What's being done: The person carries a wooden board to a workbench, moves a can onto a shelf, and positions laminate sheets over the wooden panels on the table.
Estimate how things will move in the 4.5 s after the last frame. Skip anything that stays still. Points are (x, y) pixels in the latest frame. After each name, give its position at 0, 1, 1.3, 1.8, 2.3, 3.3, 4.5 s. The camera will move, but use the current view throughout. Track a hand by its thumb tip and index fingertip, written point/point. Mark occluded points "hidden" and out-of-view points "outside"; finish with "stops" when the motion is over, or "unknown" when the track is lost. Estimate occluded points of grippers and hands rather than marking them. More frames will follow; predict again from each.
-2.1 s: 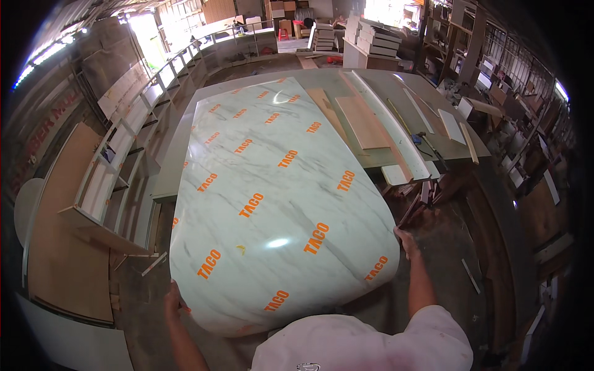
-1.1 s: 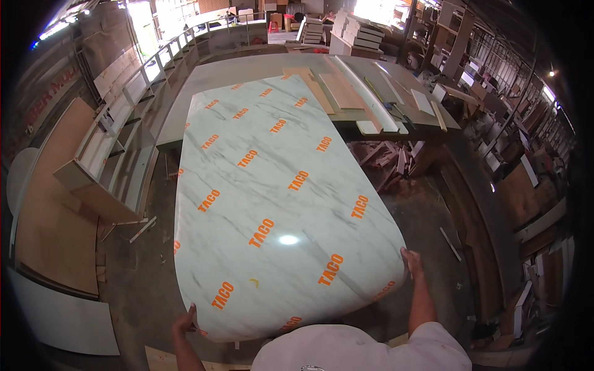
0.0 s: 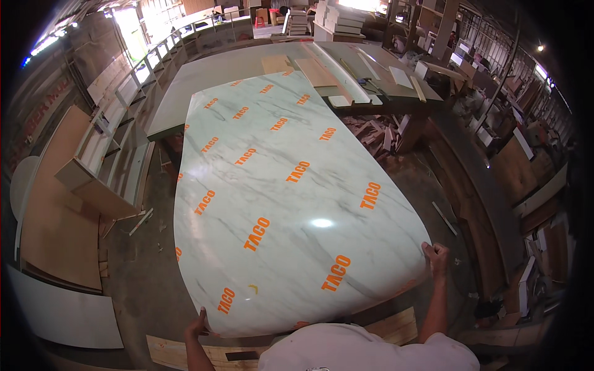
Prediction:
marble-patterned laminate sheet with orange TACO logos: (274, 181) (278, 179) (280, 178) (282, 175) (283, 177) (277, 162) (249, 127)
left hand: (202, 309)/(209, 321) (197, 312)/(205, 319) (199, 303)/(205, 311) (196, 297)/(201, 305) (196, 277)/(196, 287) (208, 273)/(210, 284) (216, 244)/(224, 249)
right hand: (425, 245)/(436, 257) (422, 247)/(429, 257) (418, 247)/(425, 257) (424, 255)/(428, 266) (422, 238)/(422, 247) (432, 225)/(434, 236) (177, 144)/(178, 144)

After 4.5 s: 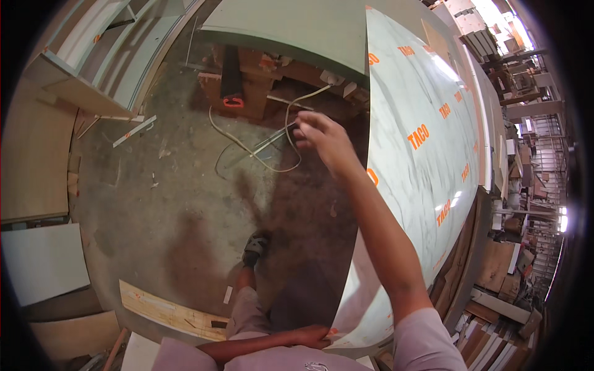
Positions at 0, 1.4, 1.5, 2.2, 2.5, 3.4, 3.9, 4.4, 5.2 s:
marble-patterned laminate sheet with orange TACO logos: (422, 172) (416, 168) (414, 164) (421, 214) (416, 213) (434, 225) (432, 221) (429, 216) (429, 215)
left hand: (329, 342)/(328, 337) (313, 332)/(316, 322) (311, 324)/(311, 315) (304, 288)/(297, 282) (303, 287)/(291, 276) (298, 284)/(291, 272) (302, 259)/(294, 263) (296, 256)/(285, 267) (309, 263)/(297, 264)
right hand: (312, 126)/(307, 118) (317, 86)/(325, 88) (309, 116)/(302, 110) (424, 292)/(426, 293) (418, 291)/(421, 293) (439, 300)/(434, 310) stops

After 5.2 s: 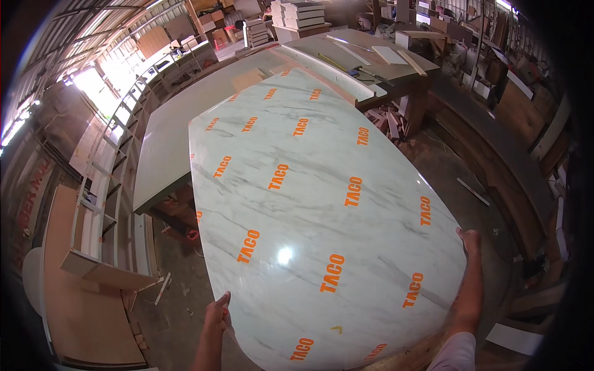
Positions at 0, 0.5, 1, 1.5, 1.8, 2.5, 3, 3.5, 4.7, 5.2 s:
left hand: (227, 293)/(230, 299) (226, 291)/(230, 299) (226, 291)/(231, 295) (226, 288)/(229, 294) (226, 288)/(228, 294) (227, 286)/(230, 288) (226, 286)/(228, 290) (228, 285)/(229, 287) (230, 277)/(231, 276) (233, 272)/(235, 274)
right hand: (458, 230)/(466, 241) (458, 229)/(467, 240) (457, 229)/(464, 241) (455, 229)/(462, 240) (454, 229)/(460, 240) (452, 229)/(459, 241) (452, 231)/(459, 242) (454, 230)/(461, 242) (336, 252)/(342, 232) unknown

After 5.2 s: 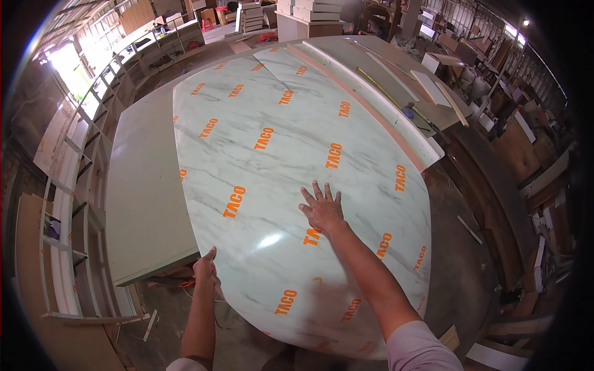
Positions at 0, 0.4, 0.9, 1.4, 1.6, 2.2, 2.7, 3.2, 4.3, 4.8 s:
marble-patterned laminate sheet with orange TACO logos: (297, 172) (296, 169) (295, 172) (294, 172) (295, 175) (299, 183) (307, 196) (312, 206) (319, 223) (332, 249)
left hand: (213, 247)/(214, 252) (215, 253)/(218, 257) (272, 328)/(270, 329) (269, 330)/(267, 340) (269, 329)/(266, 340) (266, 329)/(265, 332) (265, 327)/(262, 329) (261, 322)/(259, 329) (294, 370)/outside outside

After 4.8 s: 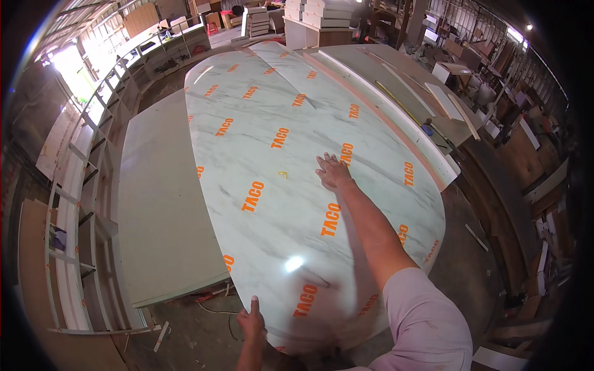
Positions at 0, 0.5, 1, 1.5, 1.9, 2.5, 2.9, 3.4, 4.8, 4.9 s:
marble-patterned laminate sheet with orange TACO logos: (292, 153) (306, 170) (314, 180) (319, 192) (321, 197) (340, 232) (353, 244) (361, 259) (387, 288) (389, 288)
left hand: (255, 297)/(255, 310) (249, 292)/(252, 301) (249, 288)/(249, 303) (280, 336)/(278, 336) (291, 352)/(281, 350) (285, 348)/(279, 350) (286, 349)/(276, 347) outside outside outside
right hand: (318, 171)/(319, 157) (338, 216)/(343, 197) (342, 216)/(343, 197) (352, 241)/(355, 220) (351, 240)/(354, 219) (364, 261)/(366, 242) (383, 297)/(387, 277) (384, 295)/(387, 275) (403, 314)/(403, 298) (402, 314)/(403, 298)

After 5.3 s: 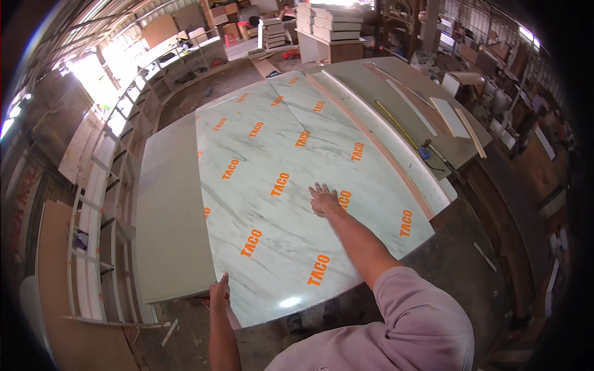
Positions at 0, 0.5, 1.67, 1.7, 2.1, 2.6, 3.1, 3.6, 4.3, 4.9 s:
marble-patterned laminate sheet with orange TACO logos: (286, 158) (287, 159) (293, 171) (293, 170) (301, 178) (306, 185) (306, 186) (307, 188) (308, 192) (313, 200)
left hand: (226, 273)/(226, 281) (251, 318)/(263, 325) (282, 302)/(284, 303) (281, 301)/(283, 302) (276, 298)/(274, 298) (270, 296)/(272, 295) (270, 291)/(271, 292) (268, 287)/(268, 286) (271, 282)/(269, 280) (269, 280)/(268, 279)
right hand: (312, 200)/(311, 187) (313, 199)/(311, 187) (347, 226)/(345, 211) (352, 227)/(350, 212) (401, 242)/(395, 223) (410, 252)/(398, 227) (405, 248)/(395, 227) (401, 247)/(394, 224) (397, 243)/(392, 221) (391, 247)/(388, 221)

